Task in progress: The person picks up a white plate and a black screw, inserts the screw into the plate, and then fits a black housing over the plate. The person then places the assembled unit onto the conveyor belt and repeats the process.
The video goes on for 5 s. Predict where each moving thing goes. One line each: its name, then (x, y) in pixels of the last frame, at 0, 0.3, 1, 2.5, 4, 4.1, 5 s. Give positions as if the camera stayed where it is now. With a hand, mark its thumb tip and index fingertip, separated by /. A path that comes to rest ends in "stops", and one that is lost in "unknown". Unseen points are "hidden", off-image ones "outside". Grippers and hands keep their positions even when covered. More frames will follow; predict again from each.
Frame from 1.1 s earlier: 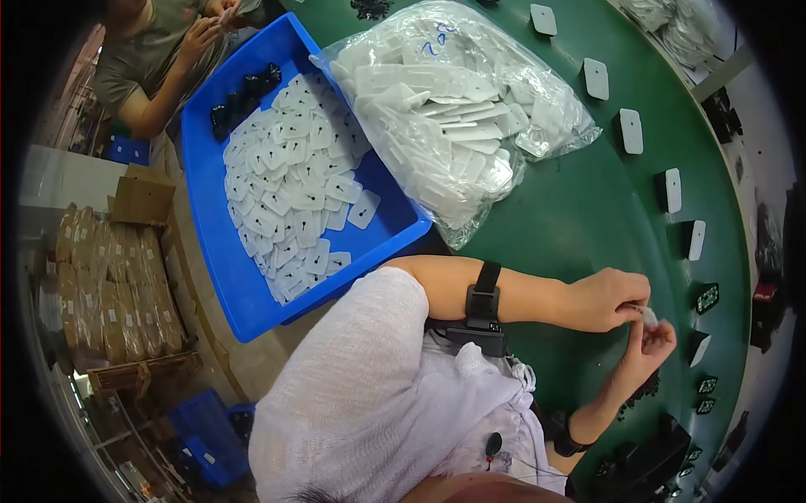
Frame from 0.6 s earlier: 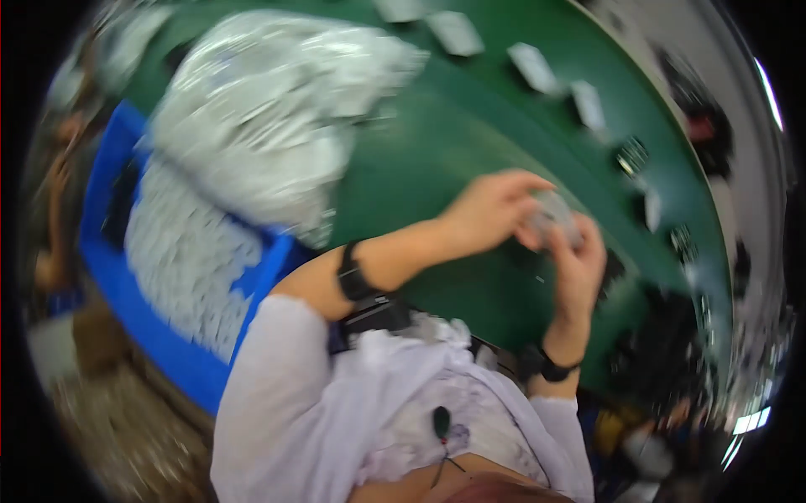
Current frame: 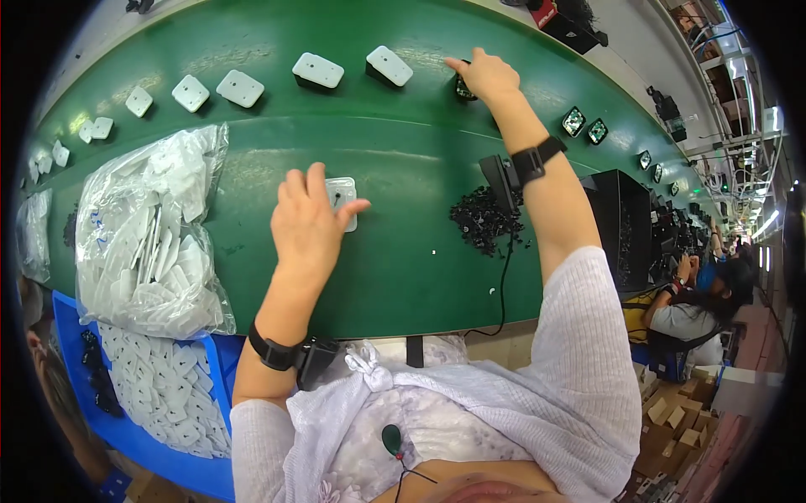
white plastic plate: (339, 202) (352, 204) hidden (446, 77) (422, 70) stops
black housing: (466, 86) (427, 115) (341, 213) (435, 86) (415, 84) stops
white plastic plate: hidden hidden hidden (126, 248) (377, 180) (380, 181) (405, 188)
left hand: (349, 197)/(321, 168) (339, 224)/(340, 180) (297, 232)/(323, 198) (117, 263)/(114, 246) (364, 175)/(360, 168) (365, 176)/(363, 165) (384, 205)/(399, 192)
right hand: (447, 63)/(477, 58) (422, 124)/(425, 94) (363, 226)/(344, 202) (444, 70)/(435, 61) (476, 207)/(486, 206) (477, 203)/(485, 201) (411, 205)/(416, 200)

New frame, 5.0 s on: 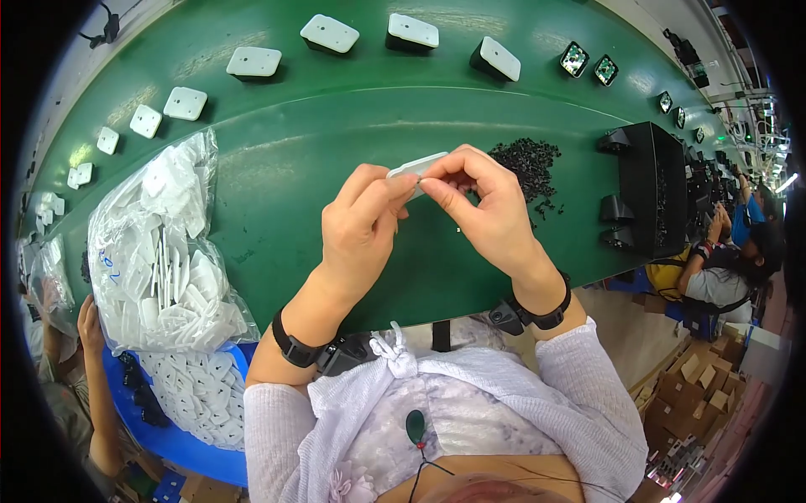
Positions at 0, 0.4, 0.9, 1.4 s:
white plastic plate: (416, 169) (414, 164) (412, 184) (311, 191)
small black screw: (418, 182) (409, 180) (349, 181) (307, 184)
left hand: (396, 190)/(410, 174) (404, 187)/(407, 179) (394, 198)/(396, 195) (291, 161)/(298, 162)
right hand: (425, 188)/(430, 180) (427, 185)/(431, 180) (424, 185)/(446, 166) (600, 134)/(594, 109)

